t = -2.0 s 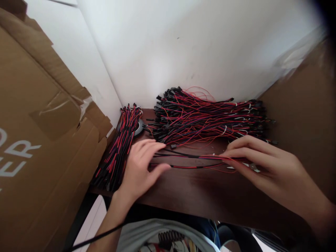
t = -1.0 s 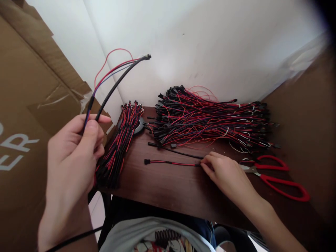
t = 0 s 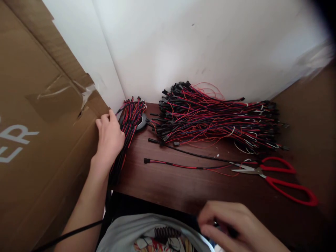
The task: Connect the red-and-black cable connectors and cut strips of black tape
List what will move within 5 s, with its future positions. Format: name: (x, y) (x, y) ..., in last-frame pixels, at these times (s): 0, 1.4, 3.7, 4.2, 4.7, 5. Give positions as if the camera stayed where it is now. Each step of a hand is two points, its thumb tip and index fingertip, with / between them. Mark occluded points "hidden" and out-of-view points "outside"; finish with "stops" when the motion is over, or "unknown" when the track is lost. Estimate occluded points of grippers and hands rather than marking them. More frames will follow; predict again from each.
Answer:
red-and-black connector cable: (193, 168) (188, 165) (193, 156) (192, 157) (190, 159) (190, 160)
left hand: (116, 130)/(115, 108) (180, 163)/(179, 164) (176, 154)/(175, 153) (168, 150)/(173, 151) (164, 156)/(175, 158) (167, 157)/(175, 162)
right hand: (200, 222)/(201, 230) (195, 159)/(187, 155) unknown

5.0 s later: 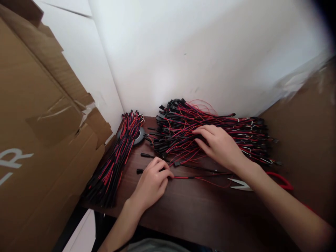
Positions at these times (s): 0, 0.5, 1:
right hand: (197, 138)/(192, 134) (203, 122)/(203, 121) (230, 149)/(221, 139)

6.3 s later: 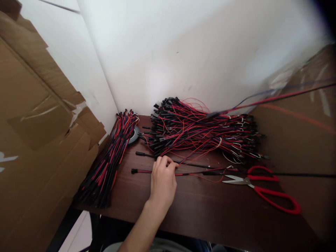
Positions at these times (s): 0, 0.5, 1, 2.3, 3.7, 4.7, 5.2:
red-and-black cable harness: hidden (263, 118) (194, 167) (187, 161) (187, 163) stops
left hand: (172, 167)/(179, 167) (211, 201)/(213, 203) (151, 171)/(153, 167) (151, 163)/(155, 161) (154, 167)/(157, 162) (155, 167)/(158, 164) (156, 168)/(159, 164)

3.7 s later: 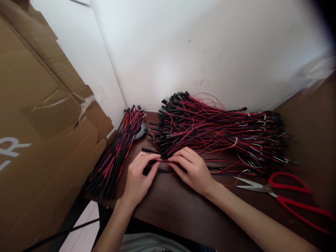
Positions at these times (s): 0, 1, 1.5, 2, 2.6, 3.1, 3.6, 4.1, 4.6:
right hand: (171, 163)/(169, 162) (173, 162)/(174, 167) (170, 163)/(168, 165) (175, 160)/(173, 163) (173, 163)/(171, 164) (177, 162)/(171, 164) (170, 164)/(169, 165) (172, 165)/(174, 172) (171, 163)/(169, 164)

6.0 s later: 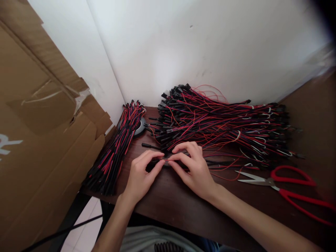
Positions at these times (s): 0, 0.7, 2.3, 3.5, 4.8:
red-and-black cable harness: (195, 160) (195, 161) (204, 157) (204, 152) (200, 152)
left hand: (163, 161)/(166, 158) (167, 165)/(168, 169) (102, 163)/(107, 169) (185, 153)/(178, 153) (183, 151)/(174, 155)
right hand: (171, 160)/(170, 162) (176, 159)/(178, 165) (180, 152)/(184, 159) (187, 150)/(194, 156) (190, 149)/(198, 157)

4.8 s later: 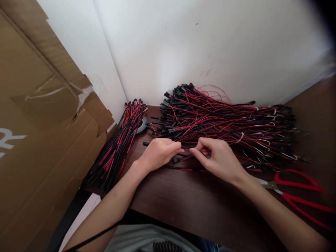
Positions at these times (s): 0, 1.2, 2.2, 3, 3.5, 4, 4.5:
left hand: (185, 151)/(175, 154) (180, 147)/(174, 150) (178, 146)/(173, 149) (180, 148)/(174, 151) (181, 149)/(173, 152) (181, 150)/(175, 152) (182, 150)/(181, 148)
right hand: (192, 149)/(200, 157) (196, 142)/(196, 146) (197, 145)/(197, 148) (189, 147)/(189, 151) (190, 148)/(192, 154) (187, 149)/(186, 152) (187, 150)/(187, 151)

